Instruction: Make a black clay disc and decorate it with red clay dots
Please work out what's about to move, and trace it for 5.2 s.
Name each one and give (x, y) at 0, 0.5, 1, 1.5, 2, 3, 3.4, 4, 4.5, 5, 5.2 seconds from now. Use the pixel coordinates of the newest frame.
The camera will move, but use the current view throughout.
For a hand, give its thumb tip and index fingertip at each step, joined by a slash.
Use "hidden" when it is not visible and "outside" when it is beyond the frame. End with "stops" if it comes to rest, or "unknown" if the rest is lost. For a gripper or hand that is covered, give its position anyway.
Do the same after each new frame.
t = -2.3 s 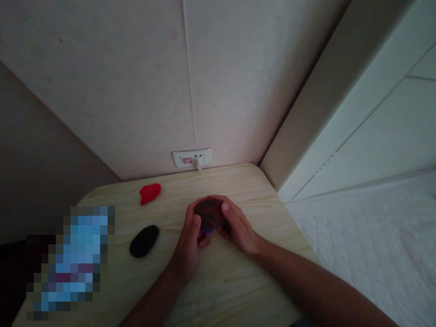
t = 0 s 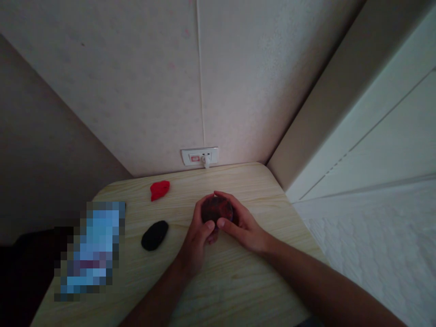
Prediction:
brown and purple clay disc: (217, 211) (218, 211) (216, 211) (217, 212) (214, 223) (205, 226) stops
left hand: (215, 218)/(213, 199) (215, 218)/(213, 198) (204, 208)/(215, 199) (209, 209)/(209, 197) (198, 200)/(217, 205) (196, 201)/(213, 207) (198, 202)/(216, 211) (200, 201)/(216, 209) (201, 204)/(210, 214) (201, 206)/(207, 212) (197, 204)/(211, 207)
right hand: (218, 222)/(215, 194) (222, 220)/(215, 192) (230, 203)/(214, 196) (214, 233)/(215, 197) (214, 240)/(211, 202) (205, 242)/(194, 215) (204, 244)/(195, 214) (200, 249)/(191, 220) (204, 249)/(198, 214) stops

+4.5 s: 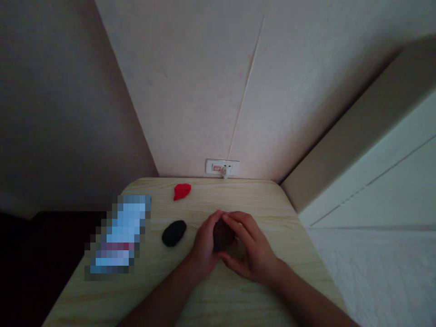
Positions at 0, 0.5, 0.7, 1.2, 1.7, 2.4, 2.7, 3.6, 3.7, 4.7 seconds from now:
brown and purple clay disc: (223, 234) (221, 235) (222, 234) (250, 214) (240, 220) (236, 223) (235, 226) (235, 221) stops
black clay lump: (174, 233) (174, 233) (174, 233) (174, 233) (174, 233) (174, 233) (174, 233) (174, 233) (174, 233) (236, 230)
left hand: (222, 210)/(229, 221) (221, 212)/(226, 219) (217, 210)/(230, 214) (208, 205)/(234, 209) (235, 221)/(239, 216) (205, 209)/(210, 215) (209, 209)/(212, 215) (188, 217)/(188, 212) (183, 224)/(181, 214) (238, 230)/(244, 223)
right hand: (221, 254)/(223, 218) (220, 254)/(220, 222) (221, 251)/(221, 222) (262, 206)/(245, 201) (245, 229)/(242, 204) (231, 232)/(231, 206) (228, 236)/(228, 208) (239, 224)/(238, 208) (241, 224)/(239, 208) (229, 254)/(232, 212)

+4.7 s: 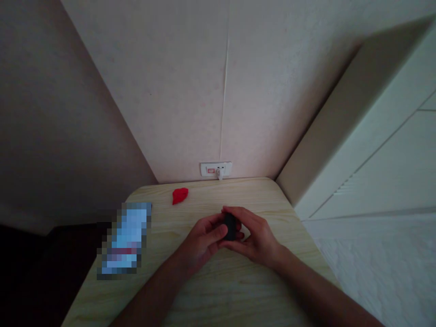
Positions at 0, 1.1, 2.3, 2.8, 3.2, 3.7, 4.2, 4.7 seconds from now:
black clay lump: (229, 226) (224, 234) (222, 237) (224, 243) (220, 250) (221, 244) (213, 235) (212, 230)
left hand: (229, 226)/(235, 219) (211, 234)/(221, 242) (220, 237)/(220, 235) (224, 246)/(229, 241) (225, 256)/(229, 250) (222, 240)/(226, 242) (216, 231)/(220, 230) (216, 234)/(215, 227)
right hand: (221, 249)/(222, 209) (212, 235)/(216, 233) (210, 262)/(209, 221) (211, 259)/(213, 239) (209, 287)/(203, 242) (206, 270)/(207, 234) (214, 238)/(208, 226) (215, 234)/(217, 233)

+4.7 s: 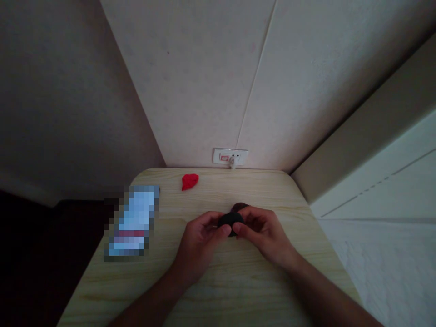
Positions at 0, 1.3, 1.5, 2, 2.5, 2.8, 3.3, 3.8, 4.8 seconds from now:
black clay lump: (230, 223) (232, 226) (231, 216) (228, 219) (231, 227) (230, 225) (230, 220) (231, 222) (230, 214)
left hand: (233, 226)/(232, 219) (230, 227)/(229, 218) (233, 227)/(219, 214) (230, 226)/(230, 217) (227, 223)/(228, 231) (229, 225)/(229, 223) (227, 226)/(231, 218) (224, 216)/(231, 215) (228, 223)/(230, 218)
right hand: (233, 227)/(235, 226) (235, 229)/(233, 218) (234, 227)/(238, 207) (231, 230)/(227, 218) (233, 225)/(228, 222) (234, 229)/(231, 212) (233, 227)/(233, 212) (241, 216)/(235, 214) (237, 225)/(234, 211)

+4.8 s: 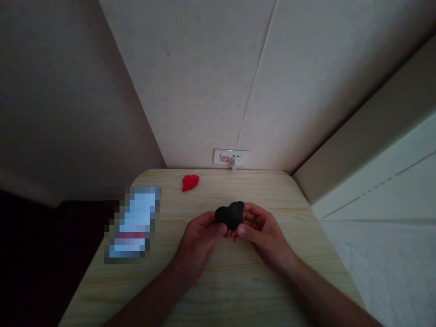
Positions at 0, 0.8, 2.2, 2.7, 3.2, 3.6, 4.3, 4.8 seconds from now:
black clay lump: (230, 215) (225, 222) (229, 227) (229, 229) (232, 225) (233, 230) (234, 234) (233, 236)
left hand: (229, 225)/(230, 220) (225, 219)/(223, 218) (230, 228)/(227, 220) (226, 226)/(227, 223) (231, 233)/(228, 227) (232, 240)/(230, 215) (228, 230)/(232, 230) (231, 227)/(231, 230)
right hand: (237, 227)/(235, 212) (235, 235)/(231, 218) (229, 241)/(233, 223) (236, 231)/(236, 220) (226, 246)/(227, 215) (231, 243)/(225, 225) (233, 246)/(236, 238) (230, 248)/(238, 236)

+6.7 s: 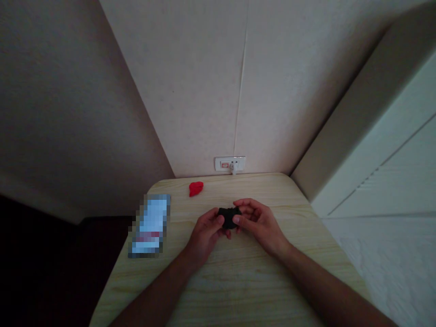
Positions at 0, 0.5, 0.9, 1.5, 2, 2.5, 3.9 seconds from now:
black clay lump: (229, 217) (233, 220) (239, 214) (235, 225) (241, 226) (223, 186) (225, 181)
left hand: (226, 216)/(228, 219) (231, 230)/(234, 231) (237, 232)/(229, 213) (237, 232)/(239, 223) (242, 229)/(244, 224) (222, 165)/(225, 177) (218, 161)/(223, 180)
right hand: (233, 219)/(232, 208) (230, 233)/(228, 210) (234, 219)/(234, 207) (230, 232)/(229, 219) (241, 205)/(245, 224) (220, 164)/(220, 189) (213, 161)/(221, 186)

